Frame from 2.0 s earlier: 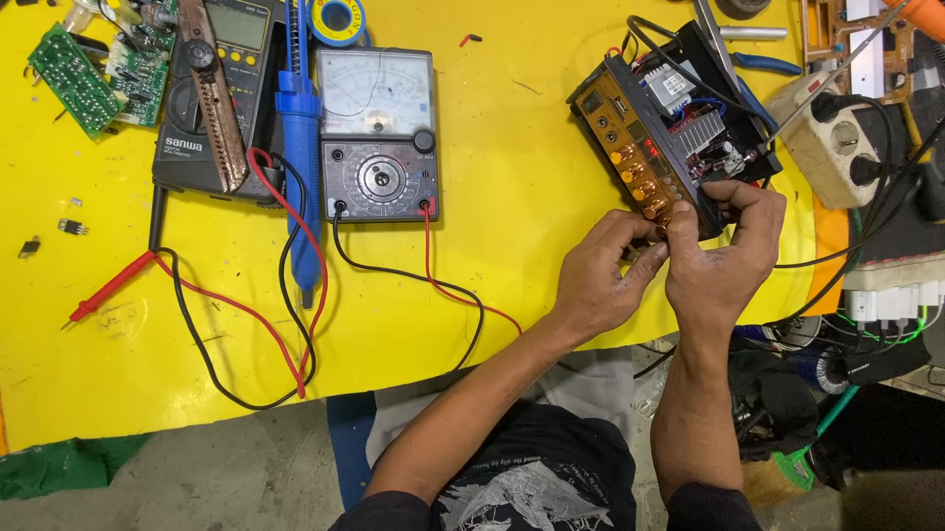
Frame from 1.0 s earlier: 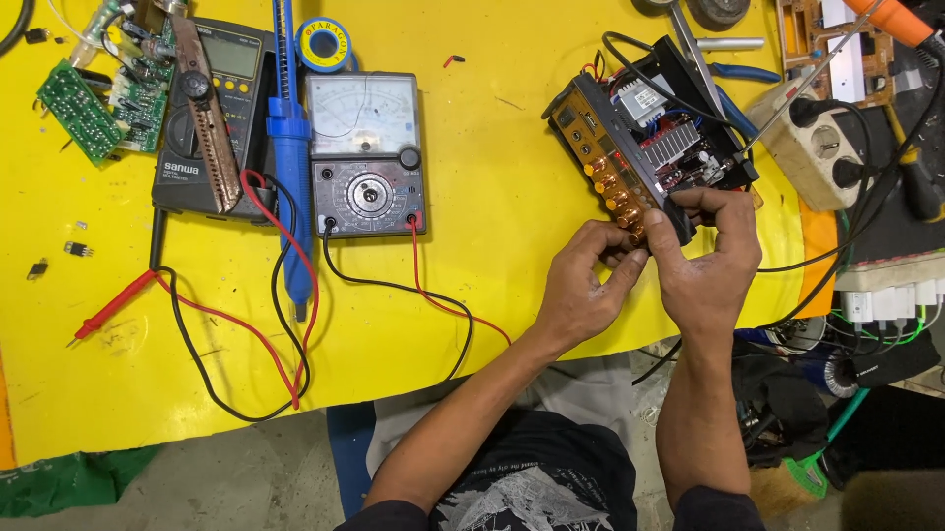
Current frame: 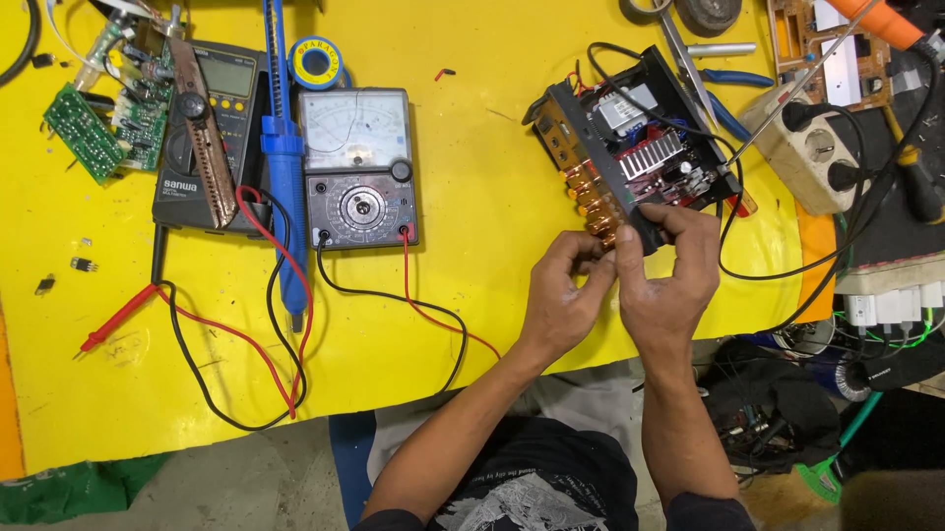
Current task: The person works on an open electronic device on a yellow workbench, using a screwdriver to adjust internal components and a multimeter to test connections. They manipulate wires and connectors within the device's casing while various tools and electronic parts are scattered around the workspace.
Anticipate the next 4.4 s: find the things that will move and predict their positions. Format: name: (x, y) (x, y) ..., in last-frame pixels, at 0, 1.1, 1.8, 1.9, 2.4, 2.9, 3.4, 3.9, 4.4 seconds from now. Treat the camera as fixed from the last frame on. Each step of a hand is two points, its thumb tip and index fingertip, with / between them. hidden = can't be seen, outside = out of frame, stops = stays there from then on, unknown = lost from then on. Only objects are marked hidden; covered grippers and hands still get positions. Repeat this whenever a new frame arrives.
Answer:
left hand: (615, 258)/(606, 253) (579, 251)/(564, 246) stops
right hand: (632, 224)/(647, 210) (620, 175)/(618, 170) (660, 199)/(650, 186) (663, 202)/(654, 187) (633, 207)/(624, 183) (609, 197)/(606, 178) (604, 220)/(612, 202) (763, 180)/(787, 143) (735, 197)/(725, 191)

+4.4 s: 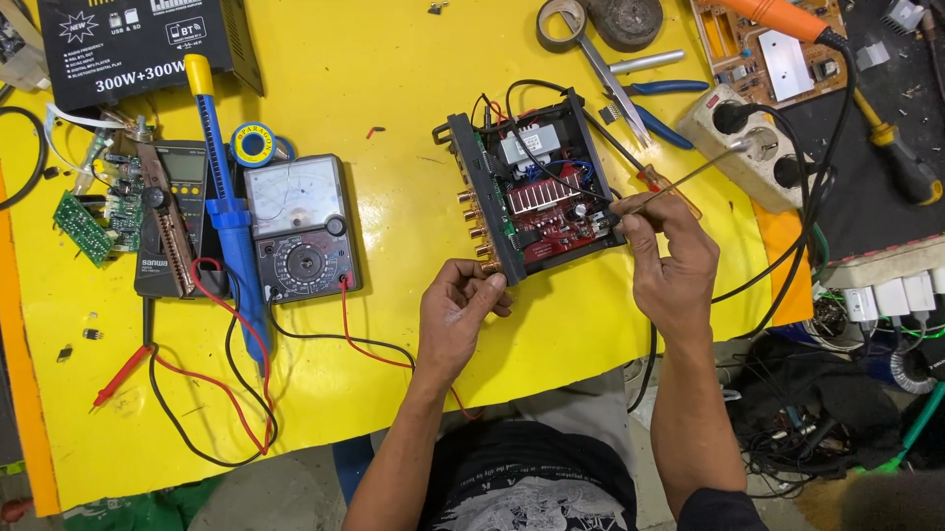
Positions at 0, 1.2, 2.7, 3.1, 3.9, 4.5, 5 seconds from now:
left hand: (500, 280)/(494, 274) (500, 282)/(494, 276) (469, 269)/(477, 267) (475, 262)/(481, 270) (474, 262)/(480, 271) (497, 262)/(500, 272) (503, 264)/(501, 268)
right hand: (636, 213)/(625, 208) (622, 245)/(632, 239) (609, 257)/(617, 244) (608, 256)/(619, 243) (608, 255)/(617, 244) (629, 236)/(632, 221) (634, 230)/(637, 211)

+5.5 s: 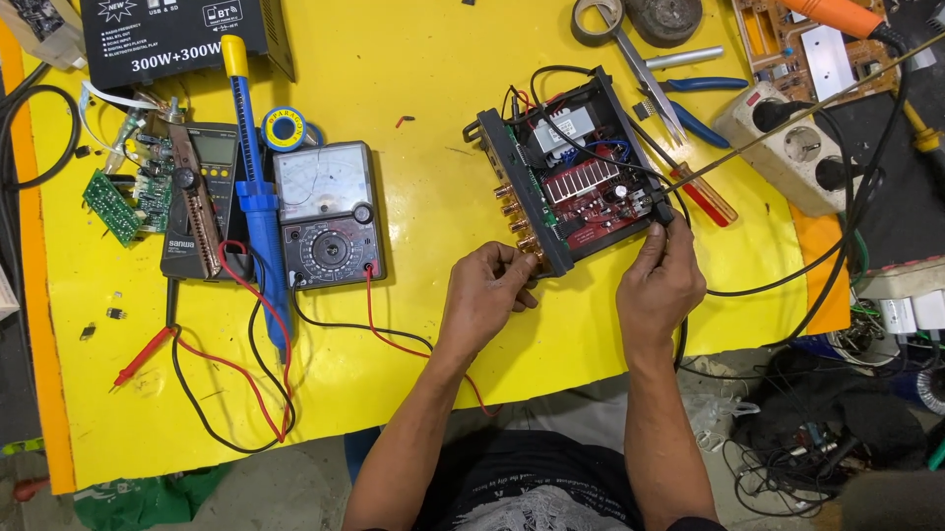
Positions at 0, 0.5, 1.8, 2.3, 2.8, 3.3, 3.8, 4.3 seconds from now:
open black amplifier with gold knobs and antenna: (570, 173) (570, 173) (570, 174) (557, 180) (529, 159) (535, 153) (517, 149) (514, 148)
black speaker cable with bare wire ends: (684, 336) (684, 336) (684, 336) (684, 336) (684, 336) (623, 266) (583, 246) (577, 242)
left hand: (532, 258)/(531, 265) (524, 253)/(532, 270) (534, 262)/(527, 264) (484, 245)/(492, 250) (412, 158)/(401, 139) (505, 272)/(466, 230) (532, 249)/(497, 225) (529, 249)/(501, 230)
right hand: (667, 232)/(669, 213) (666, 233)/(670, 213) (667, 231)/(672, 212) (629, 258)/(635, 247) (498, 314)/(519, 274) (596, 258)/(592, 252) (559, 246)/(559, 246) (556, 242)/(554, 241)

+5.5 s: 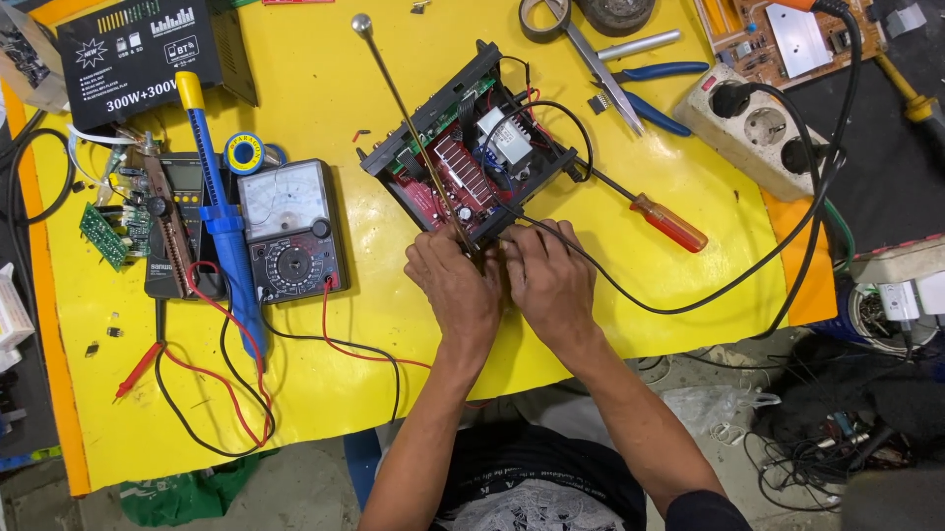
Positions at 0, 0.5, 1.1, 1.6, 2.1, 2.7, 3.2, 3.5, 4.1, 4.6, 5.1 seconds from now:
black speaker cable with bare wire ends: (502, 248) (527, 241) (539, 242) (555, 243) (578, 232) (583, 244) (583, 235) (578, 234) hidden hidden hidden
left hand: (486, 253)/(462, 239) (496, 253)/(454, 231) (506, 240)/(449, 229) (512, 242)/(511, 218) (533, 226)/(522, 195) (514, 239)/(494, 206) (517, 220)/(493, 214) (513, 218)/(493, 216) (511, 219)/(494, 213) (507, 214)/(494, 210) (504, 214)/(490, 212)
right hand: (505, 243)/(506, 234) (532, 232)/(535, 227) (541, 229)/(540, 221) (544, 229)/(543, 221) (547, 225)/(545, 216) (550, 225)/(546, 217) (546, 222)/(540, 214) (544, 226)/(537, 218) (541, 224)/(534, 217) (536, 221)/(533, 216) (530, 219)/(534, 218)

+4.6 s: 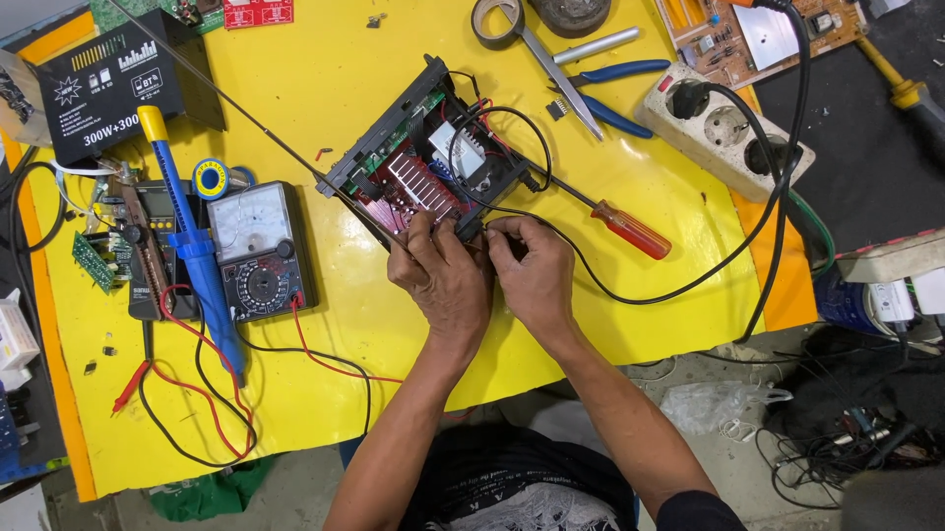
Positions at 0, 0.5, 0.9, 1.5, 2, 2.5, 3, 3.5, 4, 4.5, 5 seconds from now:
open black amplifier with gold knobs and antenna: (424, 164) (425, 164) (421, 165) (423, 164) (423, 164) (424, 164) (425, 162) (424, 168) (432, 174) (434, 175) (431, 209)
black speaker cable with bare wire ends: hidden hidden (501, 269) (494, 258) (499, 256) (500, 253) (497, 252) (497, 263) (484, 265) (529, 342) (529, 342)
left hand: (467, 226)/(450, 224) (465, 226)/(449, 225) (457, 252)/(438, 230) (464, 246)/(443, 229) (469, 238)/(442, 231) (470, 234)/(442, 232) (462, 233)/(441, 232) (465, 251)/(444, 230) (341, 153)/(334, 143) (384, 138)/(371, 137) (367, 197)/(354, 197)
right hand: (492, 234)/(489, 229) (488, 231)/(493, 229) (485, 250)/(479, 241) (482, 249)/(485, 250) (487, 244)/(494, 245) (487, 243)/(494, 241) (480, 241)/(489, 239) (483, 252)/(484, 238) (483, 269)/(499, 245) (647, 201)/(661, 171) (606, 242)/(610, 212)

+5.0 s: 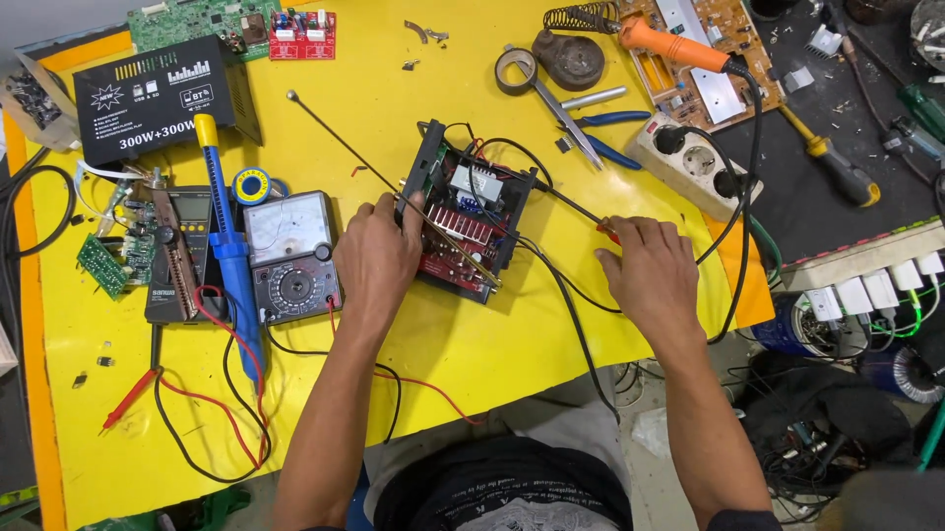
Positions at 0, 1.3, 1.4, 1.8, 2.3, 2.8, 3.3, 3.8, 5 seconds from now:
open black amplifier with gold knobs and antenna: (467, 214) (455, 239) (456, 239) (454, 235) (470, 207) (469, 188) (472, 169) (469, 172) (473, 158)
red-handled screwdriver: (605, 226) (551, 167) (536, 188) stops
left hand: (417, 198)/(393, 203) (403, 238)/(379, 247) (404, 238)/(380, 248) (410, 244)/(383, 252) (465, 273)/(417, 257) (501, 278)/(449, 246) (402, 221)/(371, 179) (415, 223)/(391, 193) (422, 216)/(394, 186)
right hand: (612, 246)/(614, 222) (589, 220)/(585, 188) (581, 250)/(571, 224) (506, 291)/(526, 272) (553, 207)/(555, 194) (548, 151)/(546, 141) (535, 123)/(532, 111) (547, 159)/(546, 134) (519, 224)/(560, 183)

